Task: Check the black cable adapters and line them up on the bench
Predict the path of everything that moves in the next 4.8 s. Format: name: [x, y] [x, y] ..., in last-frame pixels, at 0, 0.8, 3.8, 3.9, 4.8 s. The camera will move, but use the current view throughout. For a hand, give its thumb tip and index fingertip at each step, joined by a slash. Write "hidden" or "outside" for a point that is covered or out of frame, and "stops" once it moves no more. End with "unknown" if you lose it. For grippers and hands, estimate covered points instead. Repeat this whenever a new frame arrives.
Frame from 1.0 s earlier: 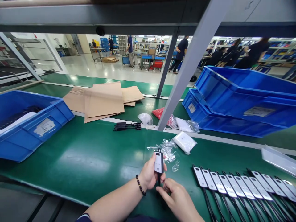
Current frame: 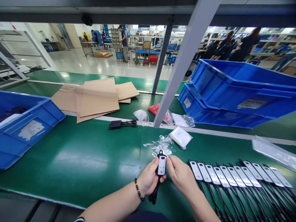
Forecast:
black cable adapter with silver face: [161, 167] [157, 163] [188, 170] stops
black cable adapter with silver face: [116, 126] [116, 126] [120, 137] [125, 148] [152, 160]
left hand: [157, 157]/[165, 162] [152, 152]/[161, 157] [113, 134]/[113, 139] [119, 141]/[116, 147] [147, 150]/[157, 151]
right hand: [167, 159]/[169, 167] [163, 153]/[165, 160] unknown

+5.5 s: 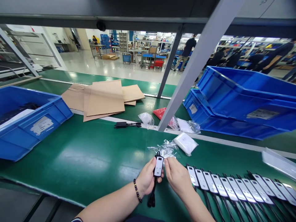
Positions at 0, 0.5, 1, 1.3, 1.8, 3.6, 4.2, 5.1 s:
black cable adapter with silver face: [158, 168] [155, 164] [154, 164] [150, 160] [151, 161] [186, 174] stops
black cable adapter with silver face: [121, 125] [121, 125] [121, 125] [121, 125] [121, 125] [127, 144] [154, 171] [155, 172]
left hand: [154, 157]/[163, 163] [150, 155]/[160, 160] [150, 154]/[160, 159] [146, 151]/[154, 155] [146, 153]/[155, 156] [125, 137]/[123, 140] [154, 153]/[153, 156] [151, 156]/[162, 166]
right hand: [165, 161]/[167, 167] [167, 158]/[170, 167] [161, 157]/[164, 166] [163, 151]/[167, 158] [163, 168]/[164, 171] unknown

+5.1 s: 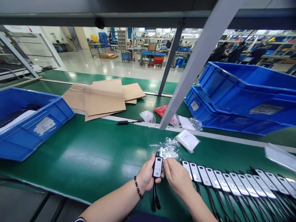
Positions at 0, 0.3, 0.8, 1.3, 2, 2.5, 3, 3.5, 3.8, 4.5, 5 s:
black cable adapter with silver face: [158, 169] [158, 169] [158, 169] [158, 169] [158, 168] [156, 166] [153, 163] [151, 161] [153, 165] [154, 164] [186, 192]
left hand: [153, 154]/[164, 164] [154, 155]/[165, 164] [154, 154]/[164, 164] [152, 154]/[164, 163] [151, 154]/[164, 163] [149, 152]/[161, 161] [147, 151]/[157, 158] [145, 150]/[155, 155] [148, 152]/[158, 157] [151, 153]/[159, 158] [181, 170]/[191, 182]
right hand: [165, 162]/[167, 168] [164, 162]/[167, 168] [165, 161]/[167, 169] [165, 161]/[166, 168] [163, 161]/[166, 169] [163, 157]/[165, 164] [164, 155]/[167, 162] [172, 155]/[174, 155] [172, 162]/[173, 166] [185, 158]/[185, 164] [185, 204]/[186, 214]

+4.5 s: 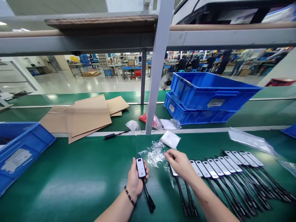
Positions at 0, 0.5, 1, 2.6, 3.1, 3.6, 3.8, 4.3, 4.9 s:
black cable adapter with silver face: [141, 169] [170, 186] [202, 180] [167, 167] stops
black cable adapter with silver face: [110, 136] [110, 136] [110, 136] [110, 136] [110, 144] [142, 168] [148, 165] [147, 171] [148, 172]
left hand: [136, 158]/[145, 162] [162, 167]/[173, 176] [173, 174]/[167, 165] [112, 138]/[108, 132] [107, 146]/[108, 147] [137, 156]/[139, 157] [140, 158]/[150, 162] [139, 161]/[149, 163] [140, 162]/[148, 164]
right hand: [164, 155]/[166, 160] [172, 198]/[175, 208] [204, 200]/[207, 211] unknown

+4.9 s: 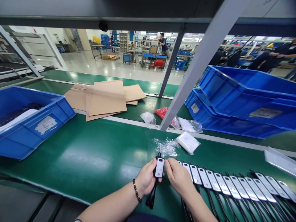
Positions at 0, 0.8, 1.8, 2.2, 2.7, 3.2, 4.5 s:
black cable adapter with silver face: [159, 169] [158, 167] [152, 162] [151, 160] [167, 171] [182, 178] [179, 177]
green tweezers: hidden [165, 159] [190, 154] [175, 145] outside hidden [234, 161]
left hand: [155, 158]/[163, 162] [154, 157]/[162, 161] [146, 151]/[158, 155] [145, 150]/[155, 153] [169, 174]/[160, 158] [188, 193]/[171, 168] [166, 133]/[168, 134]
right hand: [166, 161]/[168, 169] [165, 160]/[165, 166] [166, 145]/[169, 149] [171, 146]/[175, 143] [172, 198]/[175, 204] [185, 214]/outside [164, 150]/[159, 140]

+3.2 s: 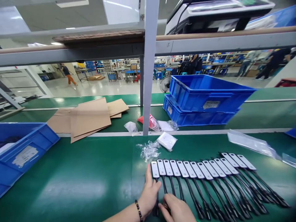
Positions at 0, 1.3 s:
left hand: [161, 182]/[150, 166] [141, 136]/[143, 137]
right hand: [163, 204]/[166, 211] [141, 151]/[134, 143]

